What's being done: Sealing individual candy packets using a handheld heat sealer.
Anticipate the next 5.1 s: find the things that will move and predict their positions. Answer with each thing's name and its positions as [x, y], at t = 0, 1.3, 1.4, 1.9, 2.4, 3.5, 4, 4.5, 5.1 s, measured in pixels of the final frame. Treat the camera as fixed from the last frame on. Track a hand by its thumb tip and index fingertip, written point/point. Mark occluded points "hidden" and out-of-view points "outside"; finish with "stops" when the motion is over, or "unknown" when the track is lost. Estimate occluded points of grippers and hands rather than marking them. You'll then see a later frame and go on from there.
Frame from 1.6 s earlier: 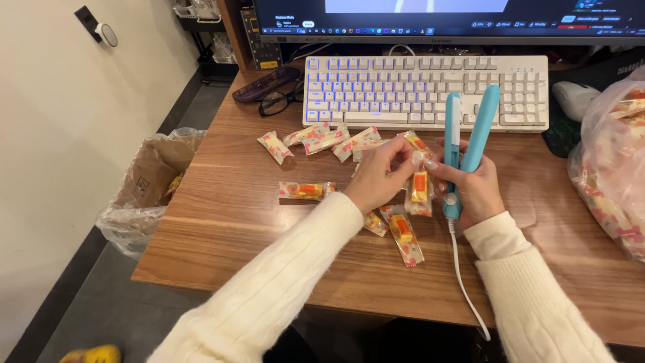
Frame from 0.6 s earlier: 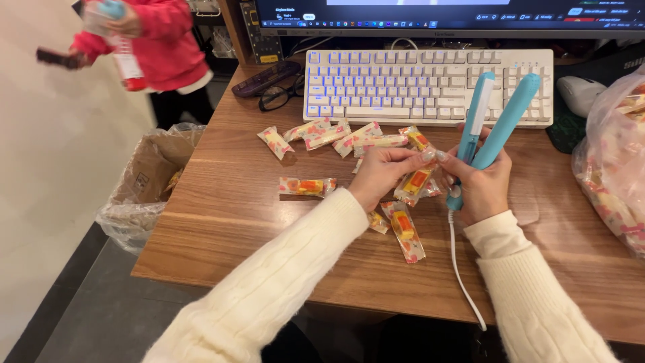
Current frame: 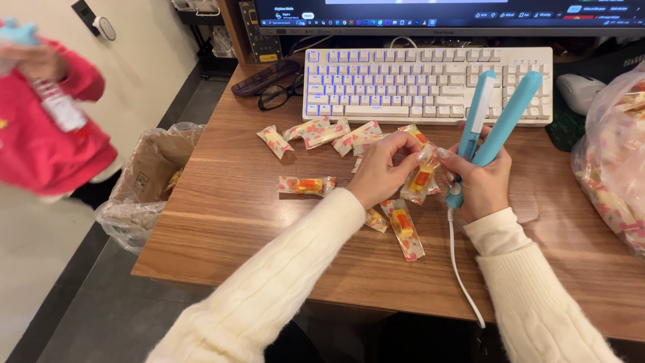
turquoise handheld heat sealer: [482, 141] [479, 141] [481, 141] [487, 140] [439, 167] [425, 173] stops
floral-wrapped candy packet: [421, 175] [419, 176] [419, 174] [422, 176] [397, 148] [398, 155] [382, 171] stops
left hand: [420, 156]/[420, 156] [433, 150]/[431, 162] [431, 149]/[433, 162] [433, 159]/[435, 163] [396, 143]/[398, 149] [387, 143]/[387, 136] [398, 130]/[393, 150] [402, 131]/[397, 149] [407, 132]/[400, 143]
right hand: [438, 153]/[460, 127] [434, 155]/[461, 124] [437, 153]/[464, 122] [443, 150]/[471, 124] [445, 139]/[425, 172] [420, 154]/[416, 181] [415, 163]/[414, 182] stops

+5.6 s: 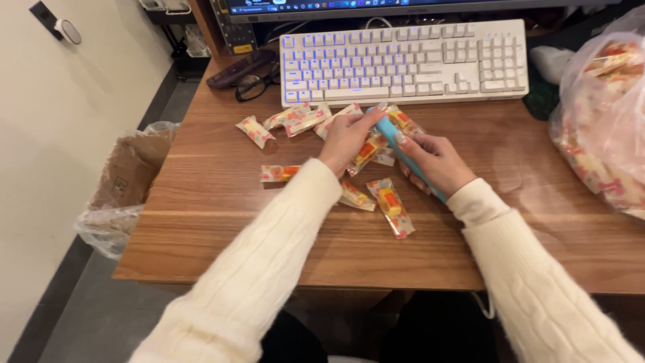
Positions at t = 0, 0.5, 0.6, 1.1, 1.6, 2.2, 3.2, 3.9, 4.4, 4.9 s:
turquoise handheld heat sealer: [407, 152] [428, 132] [438, 126] [455, 123] [455, 127] [450, 133] [441, 119] [434, 126] [413, 147] [414, 148]
floral-wrapped candy packet: [367, 151] [380, 141] [383, 142] [395, 147] [117, 159] hidden hidden hidden hidden hidden
floral-wrapped candy packet: [255, 131] [255, 131] [255, 131] [255, 131] [255, 131] [253, 131] [391, 153] [383, 146] [377, 148] [379, 154]
left hand: [384, 108]/[378, 121] [382, 135]/[383, 139] [384, 139]/[386, 142] [397, 149]/[398, 149] [122, 163]/[110, 154] [257, 138]/[258, 130] [407, 143]/[403, 142] [391, 138]/[388, 145] [394, 135]/[385, 139] [398, 134]/[388, 131]
right hand: [400, 139]/[401, 160] [427, 106]/[413, 137] [413, 120]/[416, 136] [421, 136]/[433, 123] [429, 124]/[433, 131] [426, 130]/[430, 141] [408, 131]/[421, 114] [401, 132]/[412, 122] [406, 125]/[399, 150] [406, 132]/[404, 149]

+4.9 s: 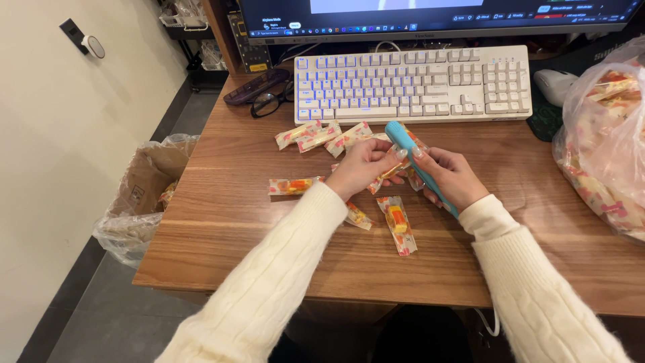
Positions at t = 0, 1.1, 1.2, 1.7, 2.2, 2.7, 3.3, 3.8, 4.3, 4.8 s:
turquoise handheld heat sealer: [421, 167] [415, 175] [414, 174] [413, 174] [420, 169] [456, 151] [450, 154] [447, 163] [449, 155] [454, 150]
floral-wrapped candy packet: [388, 171] [380, 178] [379, 178] [379, 180] [386, 170] [400, 166] [136, 174] hidden hidden hidden
floral-wrapped candy packet: [295, 186] [295, 186] [295, 186] [295, 186] [295, 186] [295, 186] [295, 186] [306, 188] [418, 171] [413, 135]
left hand: [406, 154]/[397, 150] [392, 140]/[388, 153] [392, 140]/[388, 152] [391, 142]/[387, 153] [396, 140]/[393, 154] [399, 164]/[396, 152] [135, 196]/[130, 152] [301, 197]/[314, 175] [398, 172]/[419, 158] [421, 140]/[419, 135]
right hand: [414, 151]/[411, 168] [402, 162]/[404, 181] [403, 163]/[404, 180] [400, 163]/[405, 184] [412, 154]/[409, 172] [433, 141]/[436, 153] [431, 147]/[429, 155] [425, 164]/[421, 164] [417, 168]/[424, 152] [421, 157]/[431, 144]

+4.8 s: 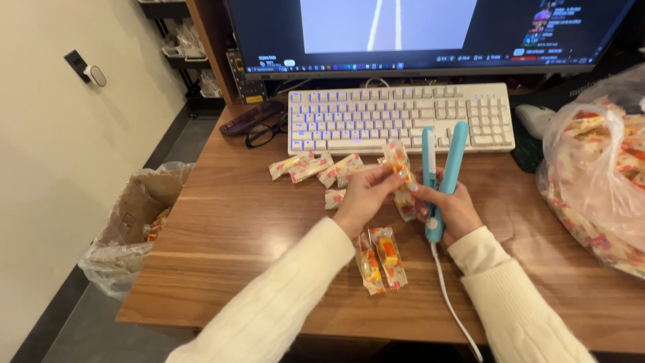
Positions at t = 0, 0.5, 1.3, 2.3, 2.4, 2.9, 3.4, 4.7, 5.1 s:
turquoise handheld heat sealer: [440, 183] [445, 180] [444, 178] [435, 181] [438, 180] [445, 176] [416, 201] [409, 205] [408, 209]
floral-wrapped candy packet: [400, 168] [400, 212] [393, 210] [390, 212] [391, 211] [392, 205] [383, 192] [372, 208] [368, 210]
left hand: [407, 173]/[406, 168] [412, 203]/[412, 207] [401, 194]/[399, 196] [397, 189]/[392, 188] [400, 191]/[396, 192] [402, 195]/[404, 197] [385, 185]/[387, 191] [383, 172]/[382, 176] [379, 174]/[377, 182]
right hand: [409, 188]/[418, 176] [411, 187]/[425, 172] [411, 186]/[426, 170] [403, 191]/[420, 171] [405, 193]/[421, 171] [412, 188]/[432, 164] [413, 178]/[402, 200] [400, 194]/[401, 207] [396, 197]/[400, 213]

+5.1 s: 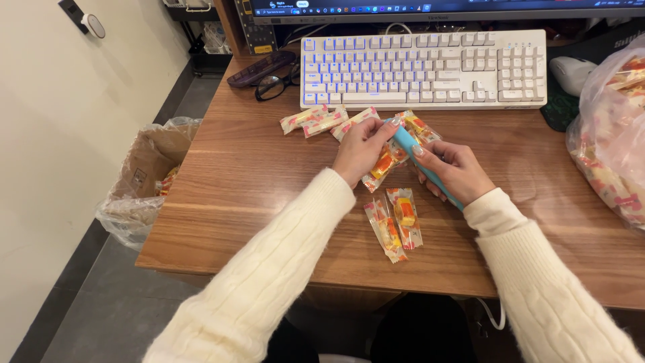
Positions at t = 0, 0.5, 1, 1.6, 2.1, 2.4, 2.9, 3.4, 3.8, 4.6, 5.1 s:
turquoise handheld heat sealer: [426, 164] [424, 163] [424, 164] [425, 160] [473, 135] [476, 135] [471, 138] [467, 144] [423, 167] [513, 215] [515, 226]
floral-wrapped candy packet: [383, 165] [382, 165] [381, 165] [384, 162] [409, 159] [412, 158] [335, 162] [192, 183] [295, 249] [411, 274] [420, 274]
left hand: [398, 126]/[394, 136] [393, 125]/[391, 136] [392, 125]/[391, 134] [395, 126]/[395, 132] [414, 158]/[412, 163] [417, 159]/[414, 163] [338, 159]/[335, 160] [201, 201]/[203, 189] [306, 269]/[306, 259] [419, 311]/[413, 299] [435, 315]/[428, 297]
right hand: [414, 151]/[417, 168] [412, 152]/[414, 168] [413, 153]/[414, 168] [418, 148]/[417, 160] [436, 143]/[446, 133] [440, 146]/[449, 130] [444, 134]/[448, 143] [441, 139]/[442, 149] [392, 194]/[394, 175] [452, 261]/[455, 189] [434, 256]/[443, 194]

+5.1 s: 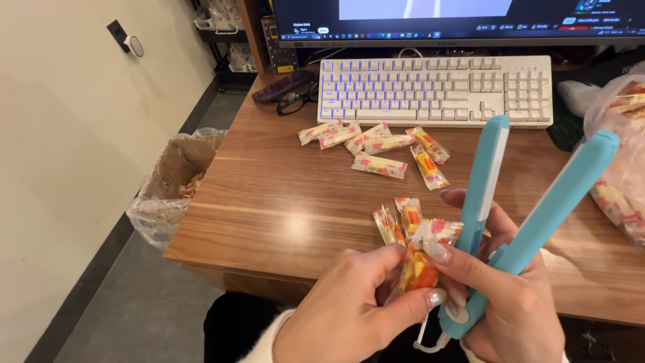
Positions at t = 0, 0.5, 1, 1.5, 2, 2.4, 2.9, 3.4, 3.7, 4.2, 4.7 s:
turquoise handheld heat sealer: [509, 224] [525, 228] [547, 230] [545, 246] [539, 250] [554, 247] [593, 254] [633, 261] [626, 264] [598, 289] [599, 289]
floral-wrapped candy packet: [423, 264] [427, 266] [436, 284] [446, 289] [447, 290] [452, 294] [483, 299] [486, 308] [485, 302] [476, 300] [475, 306]
left hand: [433, 295]/[430, 284] [437, 302]/[437, 285] [444, 324]/[448, 279] [453, 332]/[455, 279] [455, 329]/[455, 275] [460, 334]/[462, 276] [496, 341]/[463, 330] [494, 346]/[458, 336] [488, 294]/[476, 317] [480, 289]/[486, 296] [471, 283]/[470, 305]
right hand: [436, 249]/[446, 197] [446, 252]/[457, 203] [478, 256]/[488, 202] [469, 282]/[480, 207] [466, 285]/[469, 213] [473, 280]/[479, 214] [514, 281]/[528, 216] [545, 273]/[566, 221] [512, 282]/[542, 226] [532, 316]/[525, 261] [525, 321]/[534, 255]

